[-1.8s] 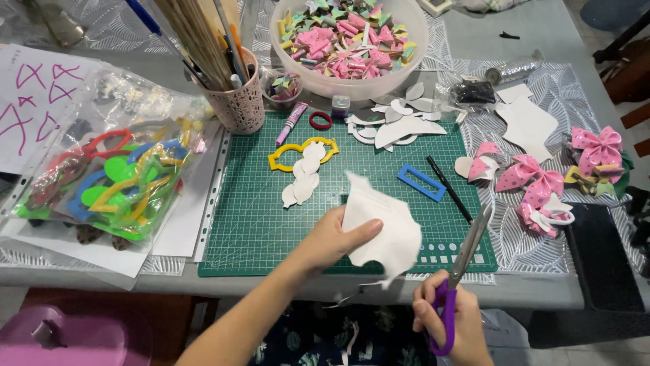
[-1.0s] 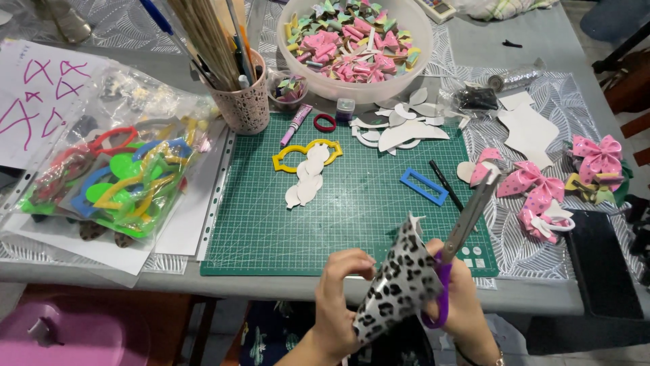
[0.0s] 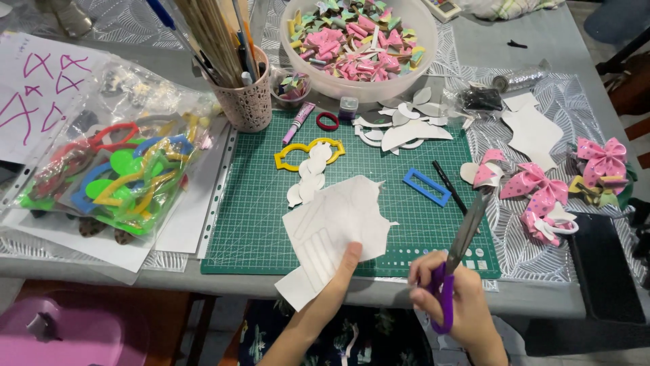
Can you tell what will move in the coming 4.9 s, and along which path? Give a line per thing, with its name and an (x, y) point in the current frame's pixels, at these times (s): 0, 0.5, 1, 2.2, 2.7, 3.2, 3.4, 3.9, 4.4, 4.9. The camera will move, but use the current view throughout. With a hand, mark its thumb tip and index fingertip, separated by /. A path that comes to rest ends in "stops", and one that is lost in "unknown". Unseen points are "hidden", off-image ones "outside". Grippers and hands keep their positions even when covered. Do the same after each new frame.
purple-handled scissors: (452, 262) (395, 320) (396, 300) (394, 297) (402, 291) stops
white-backed leopard print sheet: (333, 236) (332, 233) (338, 242) (336, 241) (345, 245) (343, 259) (341, 263) (338, 257) (342, 252) (340, 261)
left hand: (355, 244)/(339, 222) (354, 244)/(340, 215) (362, 253)/(362, 236) (362, 255)/(368, 250) (371, 256)/(363, 240) (371, 267)/(373, 324) (368, 270)/(372, 330) (367, 269)/(383, 291) (371, 266)/(380, 277) (370, 270)/(375, 323)
right hand: (410, 289)/(425, 288) (388, 356)/(387, 355) (382, 338)/(387, 327) (378, 332)/(388, 332) (384, 327)/(394, 326) (388, 330)/(379, 326) (388, 331)/(376, 326) (398, 342)/(386, 332) (396, 340)/(385, 329) (387, 331)/(381, 329)

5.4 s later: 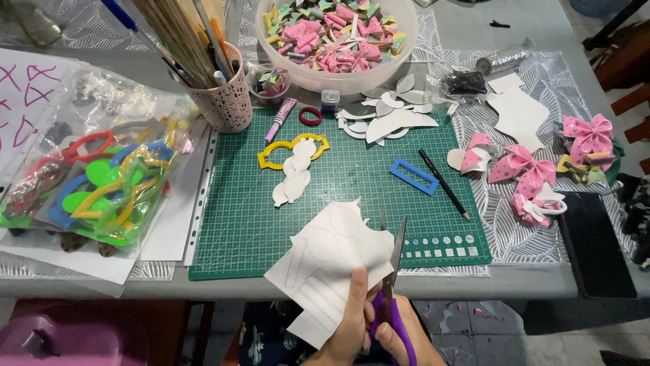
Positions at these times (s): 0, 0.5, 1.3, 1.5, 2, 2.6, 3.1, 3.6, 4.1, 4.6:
white-backed leopard print sheet: (329, 265) (332, 270) (327, 265) (326, 259) (325, 263) (321, 263) (326, 244) (335, 243) stops
left hand: (361, 269)/(363, 327) (361, 276)/(373, 329) (351, 277)/(351, 257) (357, 269)/(349, 251) (359, 266)/(367, 322) (353, 267)/(341, 243) (352, 251)/(330, 224) (369, 252)/(359, 234) (373, 256)/(372, 257) (370, 260)/(357, 240)
right hand: (378, 326)/(366, 327) (384, 325)/(374, 331) (379, 331)/(380, 336) (379, 330)/(379, 334) (380, 327)/(375, 325) (376, 327)/(382, 330) (376, 328)/(380, 330) (382, 326)/(383, 321) (382, 324)/(379, 320) (386, 327)/(384, 322)

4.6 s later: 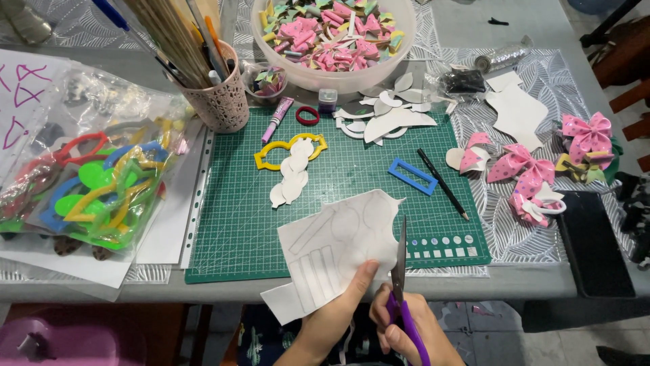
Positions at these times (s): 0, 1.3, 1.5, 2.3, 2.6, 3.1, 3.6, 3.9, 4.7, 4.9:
purple-handled scissors: (398, 287) (403, 295) (400, 297) (402, 303) (403, 303) (405, 302) (402, 302) (399, 301) (403, 302) (404, 293)
white-backed leopard print sheet: (338, 249) (344, 253) (344, 254) (345, 256) (352, 256) (350, 253) (346, 251) (344, 250) (356, 259) (360, 253)
left hand: (371, 263)/(358, 242) (375, 271)/(363, 240) (373, 272)/(354, 239) (371, 281)/(350, 254) (371, 289)/(342, 260) (375, 285)/(357, 267) (370, 284)/(353, 265) (365, 283)/(353, 272) (355, 266)/(361, 231) (362, 251)/(354, 240)
right hand: (387, 331)/(386, 325) (394, 342)/(399, 337) (392, 347)/(396, 339) (407, 356)/(407, 346) (406, 360)/(404, 345) (416, 356)/(419, 340) (399, 352)/(422, 339) (396, 351)/(420, 337) (395, 355)/(421, 342) (389, 341)/(413, 337)

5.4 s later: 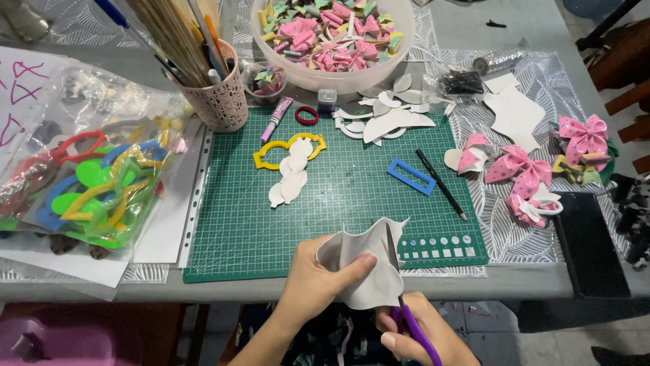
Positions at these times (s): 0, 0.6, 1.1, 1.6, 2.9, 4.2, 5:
purple-handled scissors: (399, 293) (397, 293) (397, 292) (395, 291) (406, 283) (407, 278) (411, 279)
white-backed leopard print sheet: (366, 265) (365, 267) (365, 268) (363, 261) (377, 271) stops
left hand: (373, 258)/(360, 268) (374, 262)/(352, 275) (375, 260)/(355, 274) (367, 254)/(359, 240) (379, 259)/(364, 259) (380, 260)/(363, 259) (384, 265)/(365, 246)
right hand: (379, 338)/(399, 334) (373, 328)/(395, 328) (374, 323)/(394, 329) (373, 325)/(400, 327) (380, 321)/(378, 278) (385, 317)/(379, 277) (395, 323)/(378, 314)

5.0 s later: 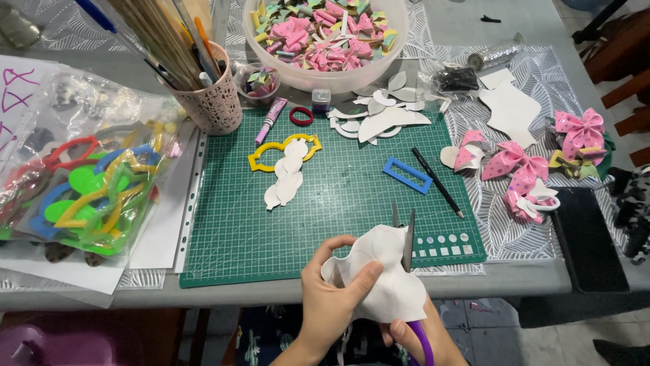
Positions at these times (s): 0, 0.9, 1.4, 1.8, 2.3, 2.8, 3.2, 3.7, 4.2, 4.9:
purple-handled scissors: (408, 280) (405, 285) (403, 290) (405, 291) (405, 293) (405, 297) stops
white-backed leopard print sheet: (376, 274) (369, 276) (365, 278) (369, 277) (364, 280) (366, 285) (364, 287) (359, 292) stops
left hand: (381, 267)/(361, 248) (377, 270)/(366, 242) (373, 263)/(369, 251) (379, 262)/(376, 267) (375, 261)/(370, 267) (379, 264)/(375, 267) (379, 264)/(373, 270) (377, 273)/(369, 280) (376, 275)/(366, 285) (375, 275)/(365, 286)
right hand: (393, 325)/(376, 316) (398, 332)/(391, 346) (389, 331)/(394, 346) (397, 337)/(388, 341) (397, 339)/(403, 342) (406, 351)/(396, 338) (401, 346)/(406, 338) (411, 358)/(404, 341) (412, 354)/(421, 340) (410, 353)/(421, 340)

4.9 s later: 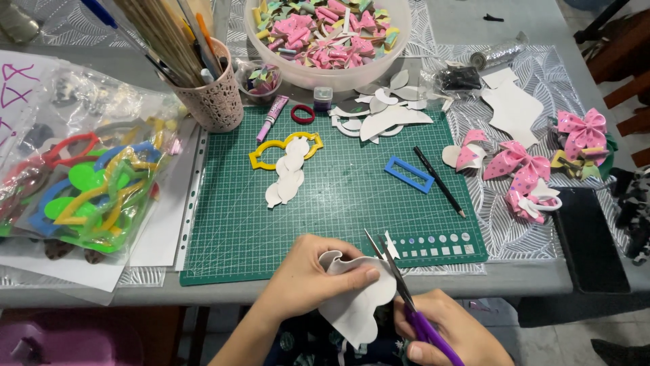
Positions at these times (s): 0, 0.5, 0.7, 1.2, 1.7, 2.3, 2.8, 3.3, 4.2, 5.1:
purple-handled scissors: (406, 297) (400, 286) (401, 286) (403, 275) (418, 266) (474, 286) (439, 233) (451, 267) (454, 248) (383, 303)
white-backed leopard print sheet: (357, 293) (366, 289) (369, 289) (369, 276) (314, 296) (343, 308) (344, 275) (365, 241) (372, 227) (376, 234)
left hand: (377, 273)/(366, 283) (381, 270)/(374, 274) (383, 271)/(378, 273) (379, 255)/(375, 261) (321, 274)/(321, 279) (356, 289)/(353, 278) (310, 227)/(333, 222) (373, 280)/(378, 258) (367, 257)/(370, 259) (370, 273)/(367, 279)
right hand: (411, 350)/(422, 338) (390, 338)/(386, 325) (393, 335)/(391, 326) (380, 301)/(396, 308) (395, 286)/(389, 239) (443, 319)/(455, 316) (394, 265)/(423, 262) (394, 267)/(419, 280) (416, 258)/(421, 263) (375, 345)/(378, 337)

